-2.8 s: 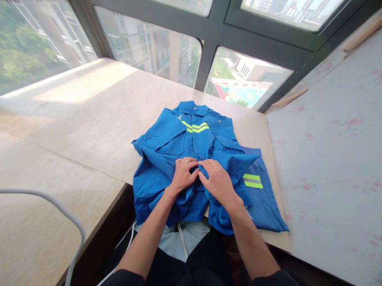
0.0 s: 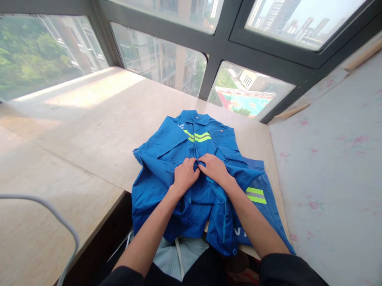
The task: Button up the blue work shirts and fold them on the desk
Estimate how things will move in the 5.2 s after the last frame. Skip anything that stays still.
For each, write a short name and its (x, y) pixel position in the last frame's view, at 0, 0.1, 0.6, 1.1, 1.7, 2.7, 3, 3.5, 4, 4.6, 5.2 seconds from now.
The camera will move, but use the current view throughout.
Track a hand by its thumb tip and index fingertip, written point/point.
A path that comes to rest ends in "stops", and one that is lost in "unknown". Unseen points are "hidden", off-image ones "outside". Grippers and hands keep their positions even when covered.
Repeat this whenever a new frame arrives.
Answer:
bright blue work shirt with reflective stripes: (190, 171) (190, 171) (192, 168) (195, 169) (195, 168) (201, 175) (200, 178) (199, 178) (202, 190) (197, 190) (197, 189)
left hand: (197, 168)/(197, 162) (198, 168)/(197, 162) (198, 164)/(198, 164) (196, 162)/(199, 161) (189, 157)/(187, 165) (201, 146)/(203, 145) (201, 149)/(204, 148) (201, 143)/(203, 143) (204, 162)/(207, 156) (203, 171)/(206, 168) (204, 171)/(206, 171)
right hand: (200, 165)/(197, 162) (202, 163)/(198, 162) (204, 162)/(201, 163) (202, 159)/(201, 159) (220, 150)/(218, 155) (224, 150)/(226, 156) (227, 148)/(228, 155) (224, 148)/(222, 155) (229, 173)/(224, 166) (209, 166)/(206, 167) (210, 166)/(208, 169)

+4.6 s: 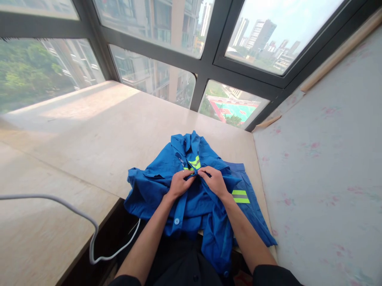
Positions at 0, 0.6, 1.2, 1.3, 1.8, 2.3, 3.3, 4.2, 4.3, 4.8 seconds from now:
left hand: (194, 177)/(196, 174) (195, 177)/(197, 177) (195, 177)/(196, 178) (195, 176)/(197, 178) (194, 176)/(196, 176) (182, 176)/(186, 176) (192, 163)/(189, 153) (189, 162)/(187, 153) (192, 164)/(189, 154) (187, 161)/(191, 158)
right hand: (199, 172)/(196, 173) (200, 172)/(198, 175) (198, 172)/(197, 176) (198, 172)/(197, 176) (198, 171)/(196, 173) (221, 163)/(219, 167) (207, 167)/(204, 161) (192, 157)/(190, 156) (192, 157)/(191, 156) (194, 157)/(193, 156)

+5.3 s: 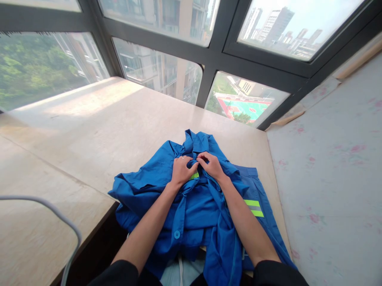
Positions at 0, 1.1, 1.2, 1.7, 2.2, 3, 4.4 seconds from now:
left hand: (197, 163)/(195, 161) (193, 162)/(195, 164) (193, 162)/(195, 163) (192, 161)/(194, 160) (192, 161)/(195, 158) (191, 160)/(195, 159) (189, 160)/(190, 163)
right hand: (198, 159)/(197, 159) (198, 160)/(194, 159) (198, 161)/(193, 159) (197, 161)/(194, 161) (198, 159)/(196, 156) (197, 160)/(193, 156) (206, 154)/(205, 155)

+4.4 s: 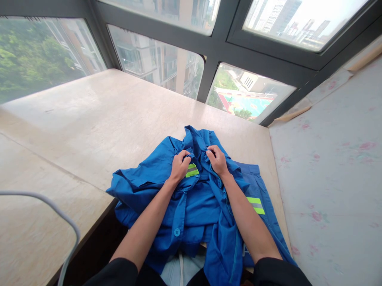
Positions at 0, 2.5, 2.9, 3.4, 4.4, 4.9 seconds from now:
bright blue work shirt with reflective stripes: (186, 195) (103, 94) (113, 127) stops
left hand: (189, 157)/(191, 160) outside (33, 76)/(1, 67) (128, 146)/(113, 139) (224, 194)/(225, 176) (222, 210)/(220, 192)
right hand: (208, 151)/(206, 151) (216, 178)/(215, 169) (216, 178)/(215, 169) (217, 178)/(216, 170) (224, 169)/(224, 163) (235, 175)/(230, 170)

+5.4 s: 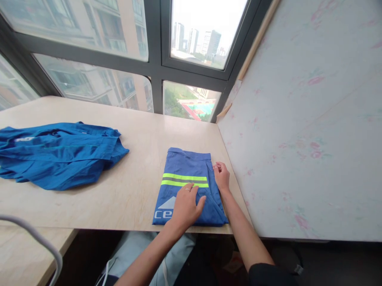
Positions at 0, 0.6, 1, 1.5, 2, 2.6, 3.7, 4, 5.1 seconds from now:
periwinkle blue work shirt with white logo: (188, 188) (188, 188) (165, 186) (158, 190) (165, 187) (173, 103) (166, 160) (166, 168) (159, 180)
left hand: (204, 199)/(200, 188) (205, 197)/(208, 203) (105, 201)/(100, 206) (114, 187)/(98, 180) (122, 171)/(121, 174) (109, 96)/(111, 100) (162, 175)/(164, 160) (146, 213)/(153, 194) (151, 232)/(153, 232)
right hand: (215, 167)/(214, 163) (217, 170)/(218, 166) (217, 170)/(218, 166) (201, 176)/(209, 167) (207, 164)/(207, 164) (227, 107)/(227, 108) (191, 180)/(193, 168) (195, 216)/(192, 206) (169, 213)/(163, 211)

